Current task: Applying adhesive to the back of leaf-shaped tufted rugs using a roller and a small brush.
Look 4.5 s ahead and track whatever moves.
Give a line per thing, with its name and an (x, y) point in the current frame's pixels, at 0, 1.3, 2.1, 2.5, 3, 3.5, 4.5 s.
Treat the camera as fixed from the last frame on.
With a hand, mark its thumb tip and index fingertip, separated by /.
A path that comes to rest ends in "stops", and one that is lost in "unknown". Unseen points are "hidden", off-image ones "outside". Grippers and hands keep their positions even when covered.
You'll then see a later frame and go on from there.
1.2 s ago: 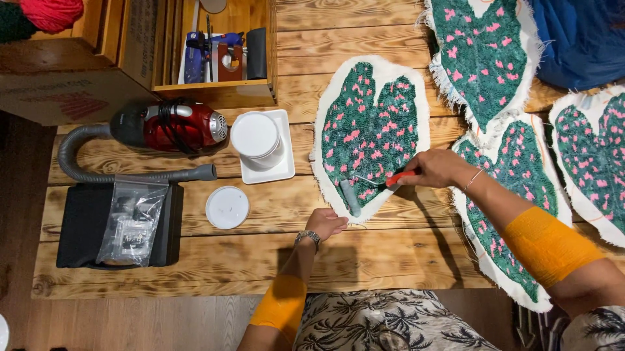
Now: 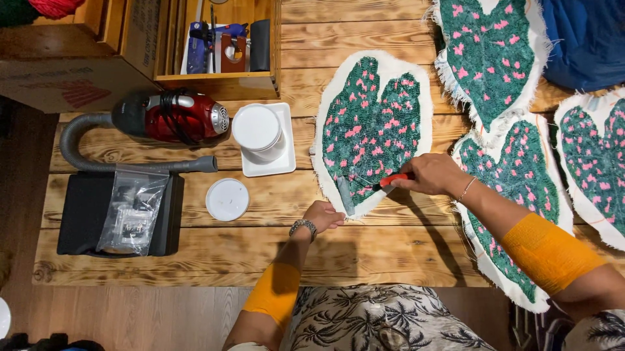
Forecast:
small paint roller with red handle: (371, 185) (390, 174) (406, 172) (417, 183) (437, 179) (408, 176) (419, 156)
right hand: (393, 186)/(403, 177) (413, 171)/(422, 164) (434, 181)/(443, 175) (446, 195)/(451, 185) (463, 193)/(470, 183) (435, 183)/(442, 179) (437, 155)/(460, 150)

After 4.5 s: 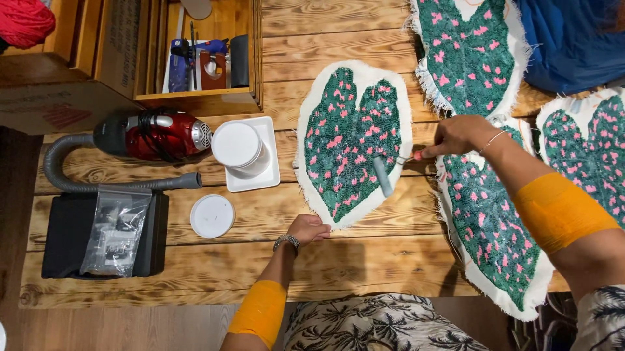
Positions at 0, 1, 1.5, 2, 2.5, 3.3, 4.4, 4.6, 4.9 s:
small paint roller with red handle: (400, 162) (368, 177) (355, 193) (355, 201) (357, 218) (339, 160) (359, 168) (366, 143) (366, 206)
right hand: (416, 161)/(440, 155) (390, 181)/(404, 188) (353, 210)/(354, 227) (362, 221)/(370, 237) (361, 237)/(361, 253) (340, 168)/(338, 184) (360, 180)/(353, 198) (368, 151)/(363, 167) (364, 219)/(357, 236)

